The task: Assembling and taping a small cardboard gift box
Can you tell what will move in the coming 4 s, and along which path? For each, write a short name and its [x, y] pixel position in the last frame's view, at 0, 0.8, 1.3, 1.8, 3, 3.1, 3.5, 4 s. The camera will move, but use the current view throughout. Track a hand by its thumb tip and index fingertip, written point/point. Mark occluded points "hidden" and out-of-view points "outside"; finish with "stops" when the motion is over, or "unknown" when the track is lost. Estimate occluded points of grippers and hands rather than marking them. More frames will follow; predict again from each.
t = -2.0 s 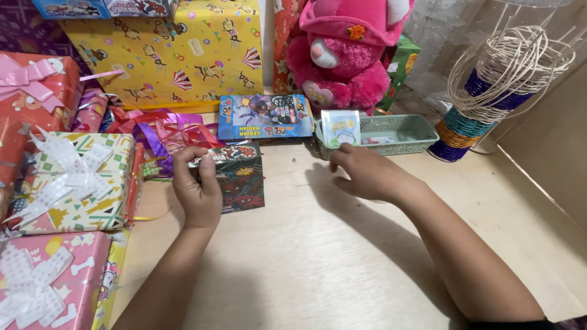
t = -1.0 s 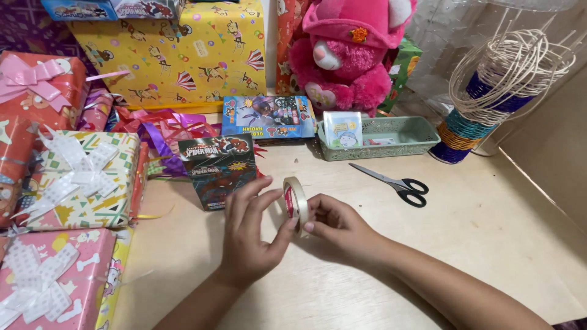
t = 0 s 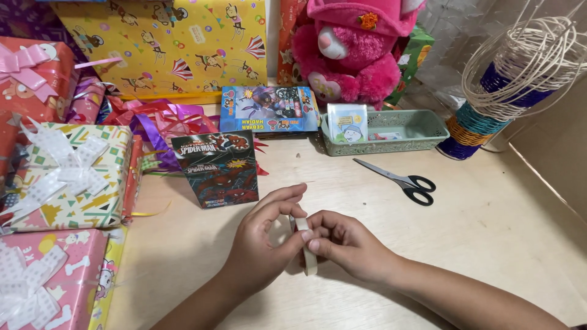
roll of clear tape: [305, 244] [301, 248] [302, 248] [298, 250] stops
black-handled scissors: [402, 182] [402, 182] [402, 182] [402, 182] [376, 211] [375, 217] [362, 219] [355, 218]
left hand: [306, 233]/[304, 220] [297, 214]/[300, 217] [297, 219]/[304, 222] [307, 248]/[304, 217] stops
right hand: [309, 243]/[304, 238] [308, 244]/[300, 232] [307, 242]/[301, 236] [346, 205]/[331, 198] [404, 222]/[363, 210] [402, 228]/[358, 213] [390, 229]/[348, 214] [380, 224]/[347, 213]

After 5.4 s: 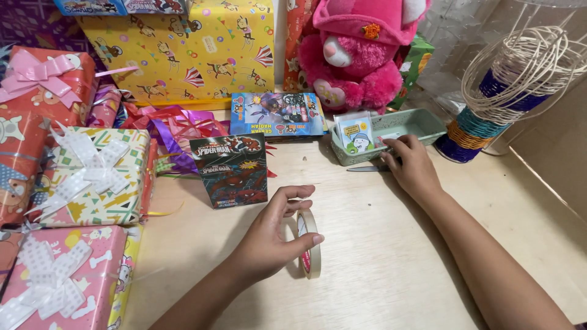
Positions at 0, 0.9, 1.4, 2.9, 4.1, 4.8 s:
dark Spider-Man cardboard box: [231, 171] [231, 171] [231, 171] [296, 212] [307, 228] [303, 231]
roll of clear tape: [308, 243] [315, 245] [317, 241] [416, 176] stops
black-handled scissors: [374, 168] [376, 169] [387, 162] [419, 165] stops
left hand: [319, 238]/[312, 195] [319, 237]/[311, 196] [316, 232]/[303, 194] [280, 203]/[231, 168] [293, 213]/[278, 170] [299, 218]/[285, 179]
right hand: [383, 155]/[385, 141] [381, 156]/[392, 151] [406, 160]/[408, 160] [335, 218]/[334, 166] [326, 202]/[319, 200] [296, 187]/[285, 167]

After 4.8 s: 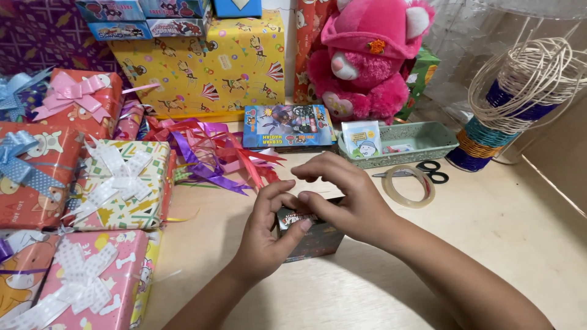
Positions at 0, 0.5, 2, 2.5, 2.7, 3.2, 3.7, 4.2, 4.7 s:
dark Spider-Man cardboard box: [310, 234] [303, 236] [313, 226] [308, 232] [307, 232] [310, 225] [312, 224] [310, 214] [318, 217]
left hand: [306, 222]/[293, 185] [306, 221]/[297, 184] [304, 221]/[281, 193] [306, 222]/[288, 195] [306, 222]/[288, 195] [306, 218]/[290, 187] [312, 225]/[296, 187] [301, 221]/[266, 170] [290, 212]/[275, 183]
right hand: [303, 192]/[293, 173] [297, 191]/[297, 188] [326, 202]/[321, 204] [317, 212]/[307, 203] [318, 209]/[307, 208] [340, 227]/[318, 208] [332, 258]/[315, 228] [329, 275]/[320, 194] [327, 265]/[319, 212]

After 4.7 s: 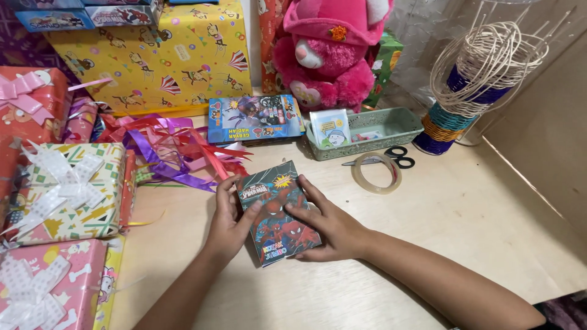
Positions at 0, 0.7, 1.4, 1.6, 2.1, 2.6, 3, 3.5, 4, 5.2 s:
dark Spider-Man cardboard box: [278, 214] [398, 195] [463, 175] [467, 175] [462, 177] [446, 179] stops
blue Free Fire cardboard box: [255, 118] [255, 118] [255, 118] [255, 118] [255, 118] [255, 118] [255, 118] [247, 117] [253, 118] [259, 169]
left hand: [258, 208]/[241, 179] [365, 251]/[362, 199] [458, 218]/[444, 180] [468, 216]/[444, 173] [340, 158]/[344, 151] [328, 159]/[330, 152] [266, 161]/[262, 146] [261, 165]/[240, 148] [264, 165]/[247, 147] [270, 184]/[233, 144]
right hand: [296, 258]/[285, 206] [414, 242]/[404, 186] [462, 181]/[458, 158] [466, 180]/[460, 158] [466, 179]/[463, 157] [454, 180]/[451, 159] [349, 174]/[341, 158] [277, 140]/[269, 121] [282, 141]/[275, 125] [283, 253]/[292, 195]

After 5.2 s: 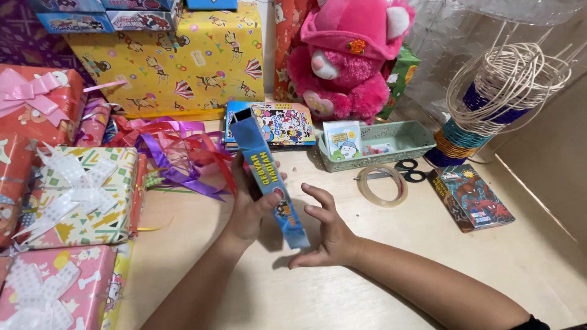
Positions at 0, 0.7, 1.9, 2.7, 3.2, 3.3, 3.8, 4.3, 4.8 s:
blue Free Fire cardboard box: [269, 178] [279, 201] [283, 201] [290, 195] [294, 197] [294, 197] [293, 200] [289, 202] [288, 208]
left hand: [280, 195]/[243, 151] [249, 180]/[292, 186] [234, 196]/[258, 187] [260, 193]/[268, 186] [258, 206]/[265, 209] [261, 208]/[265, 209] [265, 209]/[268, 211] [267, 196]/[230, 159] [265, 191]/[265, 168]
right hand: [291, 266]/[303, 207] [313, 198]/[313, 166] [306, 225]/[299, 203] [313, 212]/[329, 175] [322, 205]/[338, 169] [321, 203]/[340, 162] [321, 203]/[316, 181] [326, 196]/[321, 177] [330, 197]/[317, 187]

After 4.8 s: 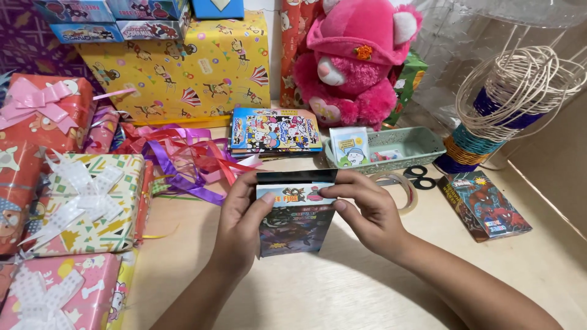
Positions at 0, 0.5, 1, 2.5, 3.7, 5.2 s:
roll of clear tape: [396, 192] [396, 192] [396, 192] [297, 217] [297, 233] [283, 246]
black-handled scissors: [408, 178] [408, 178] [408, 178] [408, 178] [408, 178] [367, 208]
blue Free Fire cardboard box: [294, 214] [297, 220] [294, 193] [245, 162] stops
left hand: [270, 197]/[270, 173] [272, 215]/[277, 191] [276, 207]/[265, 171] [253, 195]/[212, 174] [291, 210]/[292, 214] [283, 209]/[283, 205]
right hand: [338, 202]/[324, 192] [332, 206]/[326, 197] [344, 187]/[335, 166] [305, 246]/[304, 239] [303, 251]/[301, 250] [396, 211]/[368, 200]

